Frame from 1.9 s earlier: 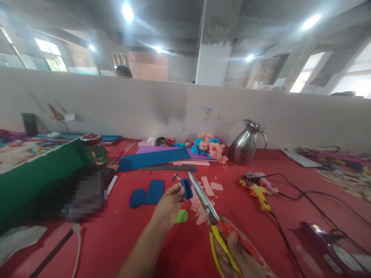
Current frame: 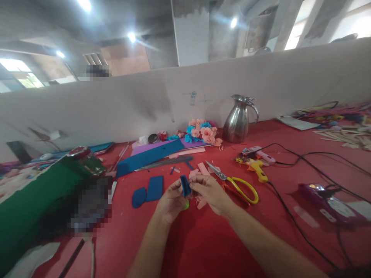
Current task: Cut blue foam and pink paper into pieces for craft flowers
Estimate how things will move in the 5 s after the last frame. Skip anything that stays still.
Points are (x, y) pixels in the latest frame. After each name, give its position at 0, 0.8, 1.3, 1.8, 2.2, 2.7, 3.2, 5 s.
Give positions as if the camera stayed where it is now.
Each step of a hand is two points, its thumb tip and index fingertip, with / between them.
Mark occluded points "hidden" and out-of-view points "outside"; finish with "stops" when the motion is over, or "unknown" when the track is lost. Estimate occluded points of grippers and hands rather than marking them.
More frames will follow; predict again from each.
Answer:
small folded blue foam piece: (185, 186) (189, 180) (192, 180) (191, 179) (188, 177) (183, 183) (182, 183) (193, 188)
rounded blue foam petal stack: (139, 198) (139, 198) (139, 198) (137, 198) (172, 180) (183, 190) (182, 189) (188, 191)
left hand: (187, 188)/(186, 184) (189, 184)/(186, 184) (176, 185)/(174, 182) (139, 198)/(134, 200) (176, 182)/(172, 176) (185, 188)/(182, 178) (185, 188)/(183, 185) (190, 189)/(191, 193)
right hand: (188, 185)/(188, 187) (189, 182)/(191, 183) (191, 183)/(194, 182) (192, 181)/(196, 183) (191, 179)/(193, 180) (188, 185)/(186, 185) (190, 187)/(188, 182) (190, 180)/(191, 185)

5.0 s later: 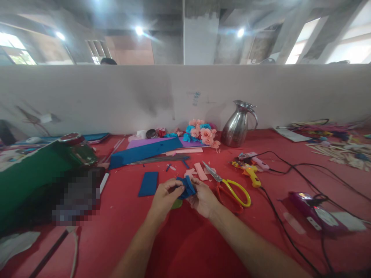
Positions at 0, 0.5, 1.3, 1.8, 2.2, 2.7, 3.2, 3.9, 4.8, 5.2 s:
small folded blue foam piece: (189, 186) (188, 186) (180, 187) (180, 187) (181, 187) (184, 188) (183, 187) (183, 188) hidden hidden
rounded blue foam petal stack: (184, 188) (183, 188) (179, 188) (179, 187) (180, 188) (183, 190) (182, 188) (180, 191) (124, 195) (127, 192)
blue foam rectangle: (148, 184) (148, 184) (148, 184) (148, 184) (148, 184) (148, 184) (148, 184) (148, 184) (148, 184) (162, 186)
left hand: (186, 187)/(187, 190) (185, 185)/(185, 192) (179, 186)/(182, 184) (181, 187)/(183, 184) (183, 188)/(186, 183) (185, 185)/(187, 185) (184, 185)/(184, 186) (182, 186)/(180, 180) (149, 184)/(146, 180) (162, 185)/(161, 179)
right hand: (187, 178)/(187, 183) (188, 176)/(188, 182) (183, 186)/(184, 188) (184, 189)/(185, 189) (185, 188)/(186, 182) (188, 181)/(188, 186) (187, 184)/(184, 187) (185, 184)/(188, 176) (181, 204)/(180, 203) (184, 201)/(178, 198)

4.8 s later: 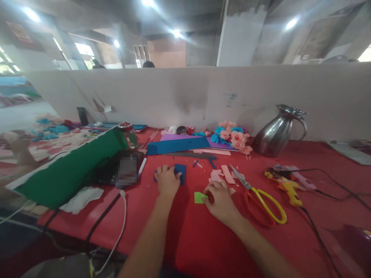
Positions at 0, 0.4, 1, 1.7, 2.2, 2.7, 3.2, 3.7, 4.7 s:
rounded blue foam petal stack: (158, 176) (160, 175) (166, 172) stops
blue foam rectangle: (180, 174) (190, 176) (189, 176) (189, 176) (190, 175) (190, 176) (205, 171) (215, 172) (212, 174)
green petal template: (201, 198) (202, 196) (205, 190) (205, 193) (206, 193) (207, 193) (214, 191) stops
left hand: (178, 172)/(175, 168) (189, 176)/(188, 170) (169, 172)/(161, 165) (160, 167)/(157, 164) (185, 174)/(179, 170) (187, 178)/(185, 174) (205, 168)/(201, 170) (208, 172)/(206, 170) (210, 173)/(208, 171)
right hand: (206, 197)/(205, 196) (209, 194)/(203, 191) (210, 190)/(207, 191) (209, 194)/(204, 191) (208, 193)/(203, 191) (206, 192)/(203, 190) (217, 176)/(212, 174) (219, 173)/(218, 173) (213, 176)/(211, 174)

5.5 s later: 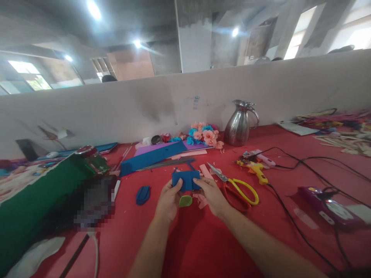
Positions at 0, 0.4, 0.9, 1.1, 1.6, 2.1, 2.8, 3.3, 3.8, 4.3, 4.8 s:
left hand: (185, 179)/(185, 178) (188, 182)/(185, 175) (184, 183)/(182, 174) (186, 187)/(188, 174) (187, 191)/(193, 175) (184, 180)/(180, 175) (186, 183)/(184, 181) (186, 182)/(186, 180) (187, 183)/(187, 183) (183, 188)/(186, 186) (185, 187)/(185, 186)
right hand: (193, 179)/(191, 183) (192, 180)/(192, 177) (191, 181)/(188, 186) (190, 182)/(188, 187) (191, 181)/(188, 186) (192, 180)/(192, 185) (191, 182)/(191, 184) (190, 185)/(192, 185) (191, 183)/(193, 182) (191, 186)/(192, 184) (188, 188)/(188, 188)

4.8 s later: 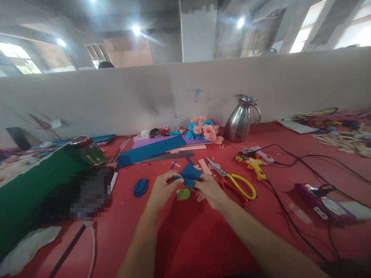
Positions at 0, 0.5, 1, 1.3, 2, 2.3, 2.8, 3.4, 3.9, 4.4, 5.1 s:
left hand: (183, 181)/(183, 180) (185, 180)/(185, 180) (184, 178)/(184, 178) (184, 177)/(183, 177) (182, 176)/(181, 176) (182, 176)/(180, 175) (181, 175)/(179, 174) (181, 174)/(176, 170) (188, 177)/(189, 175) (189, 181)/(189, 179) (190, 179)/(191, 179)
right hand: (186, 182)/(186, 181) (186, 181)/(188, 182) (185, 182)/(186, 181) (186, 182)/(186, 181) (190, 177)/(189, 180) (191, 178)/(192, 182) (191, 179)/(193, 184) (187, 181)/(186, 180) (188, 180)/(189, 176) unknown

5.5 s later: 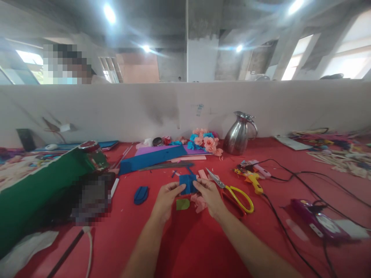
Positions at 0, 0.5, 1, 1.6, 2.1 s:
scissors with yellow and red handles: (228, 190) (228, 190) (228, 190) (229, 188) (190, 218)
blue foam rectangle: (188, 184) (189, 184) (183, 182) (174, 179) (170, 176)
left hand: (186, 186)/(186, 187) (188, 186)/(188, 186) (182, 184)/(182, 185) (172, 180)/(168, 183) (168, 179)/(166, 182)
right hand: (192, 182)/(192, 186) (192, 184)/(191, 184) (209, 189)/(205, 184) (227, 201)/(225, 180) (203, 225)/(197, 213)

